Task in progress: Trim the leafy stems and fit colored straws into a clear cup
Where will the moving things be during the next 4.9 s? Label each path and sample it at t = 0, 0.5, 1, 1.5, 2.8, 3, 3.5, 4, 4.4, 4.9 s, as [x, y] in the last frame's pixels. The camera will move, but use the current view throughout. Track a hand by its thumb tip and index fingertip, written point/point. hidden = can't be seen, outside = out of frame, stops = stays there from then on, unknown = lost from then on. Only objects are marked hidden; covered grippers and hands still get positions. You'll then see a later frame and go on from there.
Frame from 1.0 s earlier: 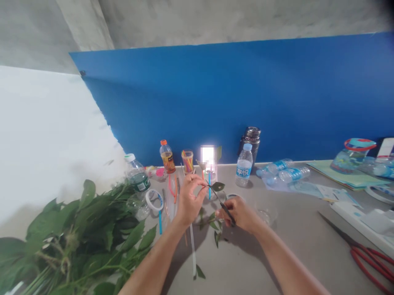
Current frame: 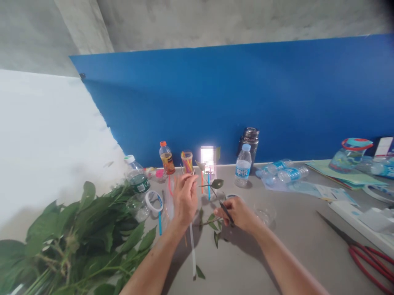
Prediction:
black-handled scissors: [223, 208] [222, 208] [233, 194] stops
small leafy sprig: [214, 184] [206, 180] [213, 187] [214, 186] [208, 149] stops
left hand: [195, 182]/[201, 181] [207, 186]/[206, 188] [219, 196]/[214, 199] [219, 195]/[214, 198] [210, 153]/[206, 152] stops
right hand: [214, 212]/[225, 223] [214, 211]/[225, 217] [220, 199]/[223, 199] [217, 203]/[222, 203] [220, 199]/[223, 201] stops

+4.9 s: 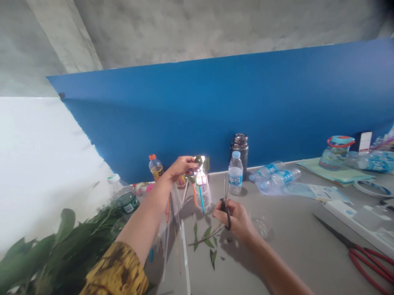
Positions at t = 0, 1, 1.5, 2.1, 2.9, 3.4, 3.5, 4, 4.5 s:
black-handled scissors: [225, 208] [225, 207] [224, 206] [221, 188] [219, 206] [221, 209] [219, 209] [211, 212] [210, 209]
small leafy sprig: [198, 161] [201, 170] stops
left hand: [201, 166]/[198, 166] [199, 172]/[199, 176] [179, 172]/[178, 170] [203, 206]/[203, 207] [220, 230]/[224, 235] [223, 228]/[221, 234] [221, 226]/[219, 231] [214, 225]/[212, 228] [216, 221]/[214, 226]
right hand: [214, 214]/[216, 215] [214, 213]/[216, 215] [212, 214]/[215, 212] [210, 194]/[214, 199] [210, 214]/[209, 212] [213, 214]/[214, 214] [216, 218]/[217, 219] [214, 220]/[212, 215] [216, 214]/[212, 211]

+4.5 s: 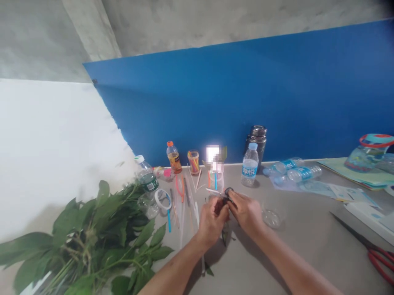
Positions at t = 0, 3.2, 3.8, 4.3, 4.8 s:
left hand: [229, 205]/[226, 210] [175, 169]/[172, 169] unknown
right hand: [229, 200]/[225, 197] [226, 204]/[222, 205] stops

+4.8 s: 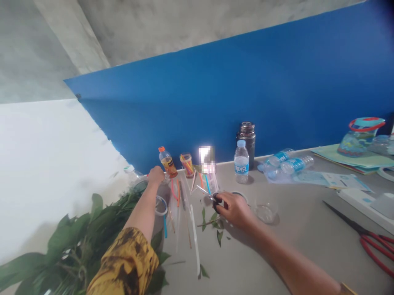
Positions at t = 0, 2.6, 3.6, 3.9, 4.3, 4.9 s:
black-handled scissors: [212, 196] [208, 222] [212, 221] stops
pink flower: hidden [193, 159] [201, 165] [204, 166] [205, 168] [206, 169]
left hand: [165, 174]/[163, 174] [192, 158]/[191, 159] [199, 169]/[200, 164] [200, 172]/[200, 166] [201, 172]/[200, 168] [204, 171]/[203, 171]
right hand: [219, 206]/[216, 206] [218, 222]/[217, 224] [219, 194]/[217, 193] [209, 191]/[219, 168] [202, 187]/[214, 163] [205, 186]/[214, 163]

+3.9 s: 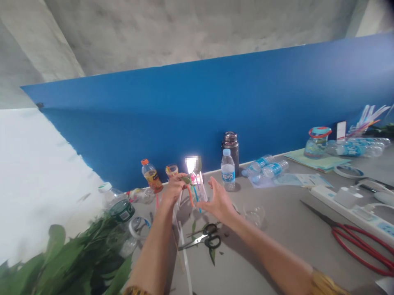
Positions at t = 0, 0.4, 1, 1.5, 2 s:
left hand: [188, 184]/[188, 178] [190, 184]/[188, 180] [192, 183]/[191, 183] [191, 179]/[191, 181] [186, 173]/[189, 180]
right hand: [198, 204]/[208, 178] [191, 201]/[202, 174] [195, 199]/[202, 174] stops

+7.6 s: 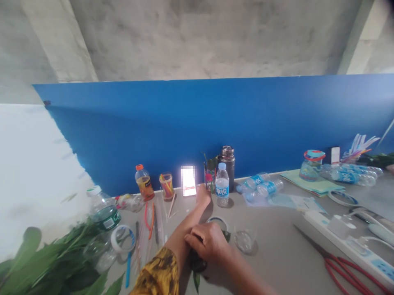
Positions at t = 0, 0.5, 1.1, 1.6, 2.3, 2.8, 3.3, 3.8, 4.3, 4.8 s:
clear cup with colored straws: [211, 179] [211, 179] [211, 179] [211, 179] [211, 179] [211, 179] [211, 179] [211, 179] [195, 199] [194, 198]
pink flower: [209, 177] [209, 177] [209, 177] [209, 177] [209, 177] [209, 177] [209, 177] [201, 191] [193, 205] [192, 205]
empty clear plastic cup: [245, 239] [245, 239] [245, 239] [243, 236] [218, 212] [194, 218] [180, 210] [181, 208] [176, 204] [174, 204]
left hand: [207, 190]/[208, 189] [192, 211]/[191, 217] [172, 225]/[175, 227] [190, 226]/[193, 225] [194, 224]/[199, 218] [185, 223]/[193, 215] [174, 213]/[178, 203] [176, 212]/[177, 205] [168, 207]/[175, 201] [166, 207]/[173, 202]
right hand: [187, 237]/[195, 246] [193, 230]/[198, 240] [192, 235]/[197, 245] [226, 205]/[226, 215] [223, 196]/[221, 200] [194, 198]/[194, 199] [215, 212]/[215, 215] [207, 200]/[208, 201] [198, 204]/[191, 197] [200, 199]/[195, 192]

